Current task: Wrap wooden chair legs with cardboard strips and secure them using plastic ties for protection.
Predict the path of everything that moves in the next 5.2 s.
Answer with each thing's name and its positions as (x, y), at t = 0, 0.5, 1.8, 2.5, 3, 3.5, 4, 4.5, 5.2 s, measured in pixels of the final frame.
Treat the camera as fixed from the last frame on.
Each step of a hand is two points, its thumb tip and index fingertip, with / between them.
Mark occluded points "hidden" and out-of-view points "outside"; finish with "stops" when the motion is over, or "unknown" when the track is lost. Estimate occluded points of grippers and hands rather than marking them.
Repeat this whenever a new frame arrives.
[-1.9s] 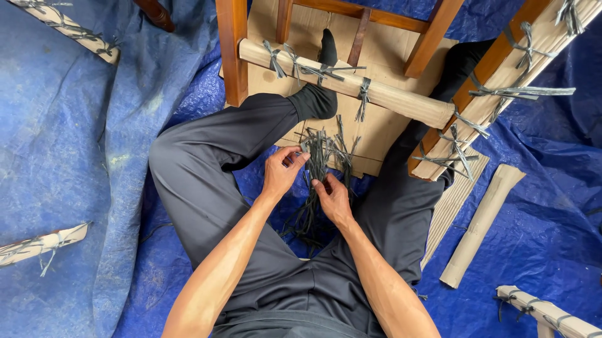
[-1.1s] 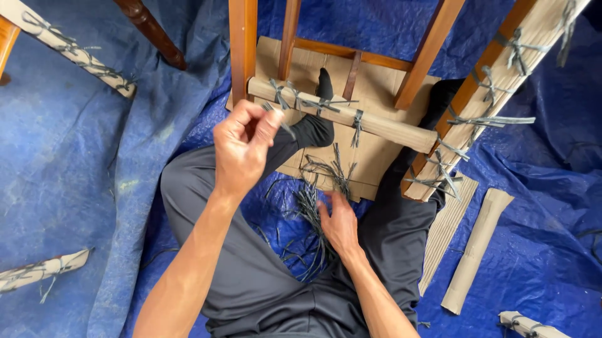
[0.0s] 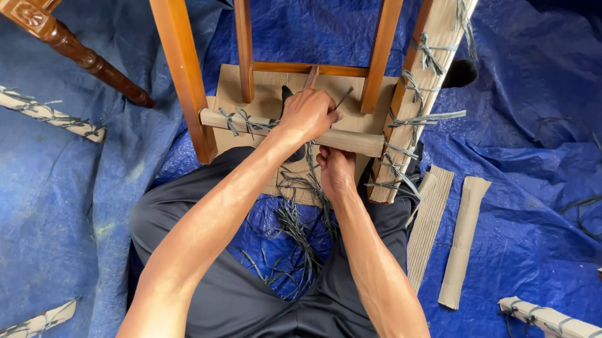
single grey plastic tie: (340, 101) (329, 152) (335, 120) (326, 151) (330, 141) (327, 141) (331, 137) (330, 134) (324, 136)
left hand: (341, 118)/(326, 122) (340, 131)/(330, 127) (347, 117)/(335, 124) (341, 141)/(323, 140) (335, 154)/(322, 153) (331, 149)/(322, 147) (333, 130)/(328, 113) (324, 119)/(320, 106) (327, 147)/(323, 129)
right hand: (327, 139)/(329, 135) (328, 165)/(321, 168) (332, 143)/(341, 122) (317, 172)/(315, 175) (329, 170)/(327, 171) (329, 137)/(329, 129) (332, 132)/(332, 127) (332, 129)/(334, 135) (327, 145)/(330, 144)

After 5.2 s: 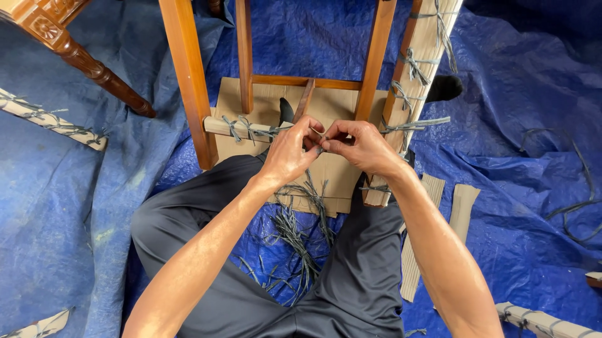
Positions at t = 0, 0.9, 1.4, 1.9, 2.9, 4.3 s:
left hand: (323, 147)/(319, 131) (322, 134)/(321, 132) (314, 156)/(313, 155) (302, 178)/(303, 176) (318, 158)/(319, 158) (316, 137)/(311, 139)
right hand: (323, 145)/(326, 145) (333, 133)/(334, 129) (336, 120)/(341, 119) (339, 113)/(344, 114) (333, 137)/(335, 128) (324, 130)/(326, 128)

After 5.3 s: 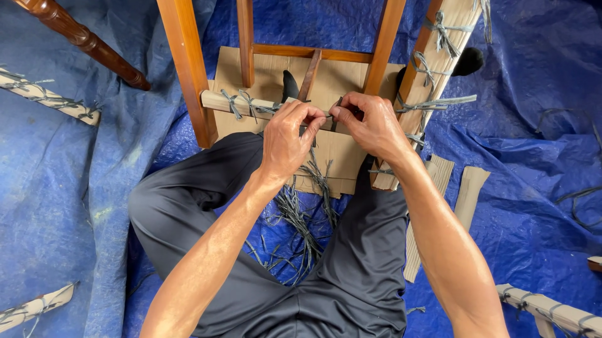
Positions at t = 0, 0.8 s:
left hand: (325, 119)/(320, 117) (281, 148)/(278, 139)
right hand: (334, 110)/(340, 113) (334, 172)/(335, 170)

